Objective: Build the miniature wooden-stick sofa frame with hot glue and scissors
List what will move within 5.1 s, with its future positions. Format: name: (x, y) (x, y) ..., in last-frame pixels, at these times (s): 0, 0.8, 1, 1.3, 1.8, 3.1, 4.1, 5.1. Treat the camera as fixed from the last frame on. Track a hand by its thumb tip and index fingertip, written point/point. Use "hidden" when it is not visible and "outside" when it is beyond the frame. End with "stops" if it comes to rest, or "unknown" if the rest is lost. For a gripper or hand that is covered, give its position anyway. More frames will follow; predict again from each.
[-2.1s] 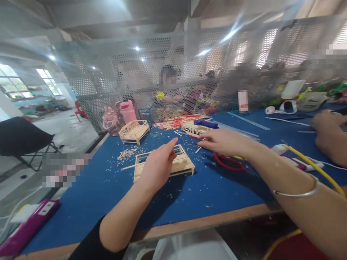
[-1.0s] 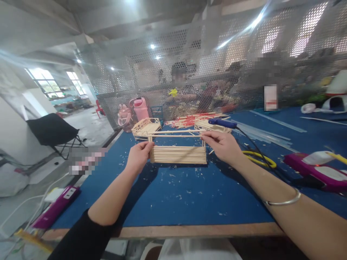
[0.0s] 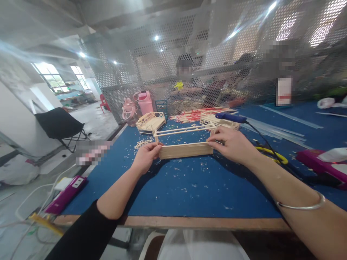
wooden-stick sofa frame with open back: (184, 146) (184, 143) (185, 143) (185, 142) (185, 146) (191, 155) stops
thin wooden stick: (183, 144) (184, 142) (185, 142) (185, 141) (185, 141) (167, 141) (164, 151) (167, 154)
scissors with red and yellow handles: (262, 154) (262, 154) (262, 154) (262, 154) (262, 154) (245, 152) (215, 160) (213, 161)
left hand: (165, 146)/(163, 147) (164, 145)/(162, 148) (163, 145)/(162, 148) (163, 145)/(161, 148) (166, 148)/(160, 154) (185, 136)/(189, 130) (183, 141)/(189, 136) (188, 146)/(198, 145)
right hand: (209, 141)/(205, 144) (208, 140)/(215, 137) (211, 141)/(211, 139) (211, 141)/(213, 139) (210, 138)/(216, 141) (241, 140)/(236, 129) (215, 169)/(197, 152) (200, 160)/(208, 160)

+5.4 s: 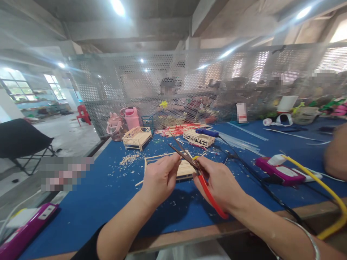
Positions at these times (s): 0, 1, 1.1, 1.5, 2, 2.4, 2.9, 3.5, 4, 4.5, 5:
wooden-stick sofa frame with open back: (182, 168) (182, 168) (182, 168) (182, 168) (176, 157) stops
thin wooden stick: (158, 170) (158, 162) (157, 162) (175, 141) (169, 150) (170, 157) stops
scissors with red and yellow handles: (200, 173) (234, 167) stops
left hand: (179, 163)/(187, 162) (177, 161)/(183, 150) (177, 159)/(181, 148) (148, 156)/(143, 169) (154, 156)/(150, 161) (152, 153)/(153, 160) (157, 158)/(154, 160) (156, 160)/(152, 164) stops
right hand: (196, 175)/(199, 179) (187, 160)/(184, 166) (184, 159)/(184, 165) (192, 154)/(193, 157) (191, 151)/(189, 153) (192, 153)/(187, 155) (198, 154)/(199, 150) (193, 151)/(196, 156) stops

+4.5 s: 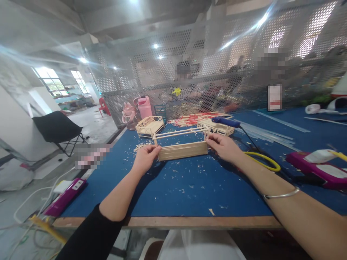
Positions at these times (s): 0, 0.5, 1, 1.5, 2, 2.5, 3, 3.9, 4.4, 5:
left hand: (164, 147)/(162, 152) (164, 148)/(162, 149) (164, 149)/(160, 153) (165, 148)/(161, 151) (165, 149)/(163, 151) (165, 150)/(163, 150) (163, 141)/(161, 147) (165, 146)/(162, 151) (158, 142)/(159, 144) (160, 144)/(161, 149)
right hand: (206, 141)/(207, 144) (206, 142)/(206, 144) (205, 142)/(207, 145) (210, 148)/(204, 142) (204, 142)/(205, 144) (204, 142)/(205, 145) (207, 135)/(204, 140) (202, 140)/(209, 146) stops

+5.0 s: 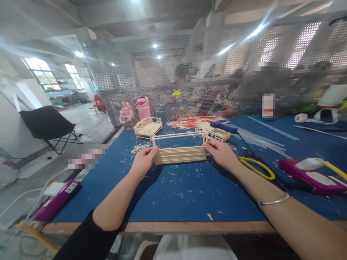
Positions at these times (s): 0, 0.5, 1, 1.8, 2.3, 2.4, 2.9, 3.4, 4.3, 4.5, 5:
blue hot glue gun: (224, 128) (224, 128) (224, 128) (218, 124) (216, 111) (196, 128) (176, 142) (175, 145) (175, 146) (175, 147) (180, 142)
left hand: (160, 147)/(160, 152) (164, 149)/(161, 154) (161, 146)/(160, 153) (158, 142)/(159, 148) (162, 152)/(162, 149) (161, 153)/(160, 148) (160, 155)/(156, 156) stops
right hand: (202, 144)/(207, 153) (202, 145)/(208, 153) (212, 133)/(213, 145) (212, 128)/(215, 125) (211, 126)/(213, 128) (194, 141)/(191, 139) (176, 149)/(180, 156) (175, 151)/(170, 145) (175, 151)/(171, 147) (176, 153)/(170, 148) (179, 147)/(187, 157)

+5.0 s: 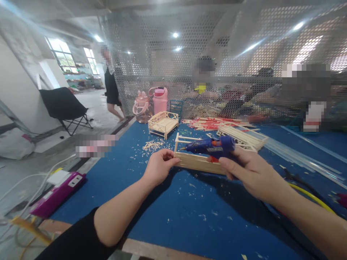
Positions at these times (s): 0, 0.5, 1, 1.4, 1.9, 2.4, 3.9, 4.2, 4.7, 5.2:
wooden-stick sofa frame with open back: (202, 159) (202, 152) (200, 150) (199, 150) (199, 150) (200, 150) (224, 166) (224, 166) (200, 152) (196, 151)
blue hot glue gun: (213, 147) (303, 156) (302, 156) (282, 153) (283, 152) (285, 152) (325, 218) (326, 219) outside (286, 143)
left hand: (180, 160)/(176, 159) (183, 154)/(176, 155) (188, 152)/(177, 153) (186, 153)/(177, 153) (184, 154)/(177, 154) (186, 153)/(177, 154) (191, 161)/(192, 160) (191, 161)/(192, 159) (185, 155)/(178, 155) (181, 149)/(170, 149)
right hand: (217, 156)/(222, 169) (303, 169)/(301, 184) (307, 168)/(303, 182) (287, 163)/(278, 168) (288, 163)/(273, 158) (288, 162)/(279, 168) (331, 240)/(313, 208) (328, 238)/(313, 209) outside (283, 158)/(283, 139)

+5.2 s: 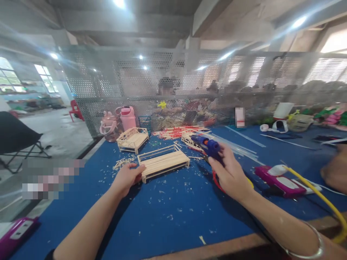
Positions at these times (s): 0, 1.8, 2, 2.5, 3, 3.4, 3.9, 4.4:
blue hot glue gun: (208, 146) (160, 152) (162, 150) (167, 148) (168, 147) (171, 150) (172, 147) (201, 133)
long translucent glue stick: hidden hidden (216, 126) (212, 162) (218, 160) (219, 166) (230, 172) (266, 161)
left hand: (148, 164)/(139, 166) (173, 158)/(171, 168) (171, 161)/(172, 164) (179, 164)/(176, 164) (177, 166)/(176, 166) (181, 170)/(180, 167) (183, 167)/(181, 165) (168, 165)/(168, 163)

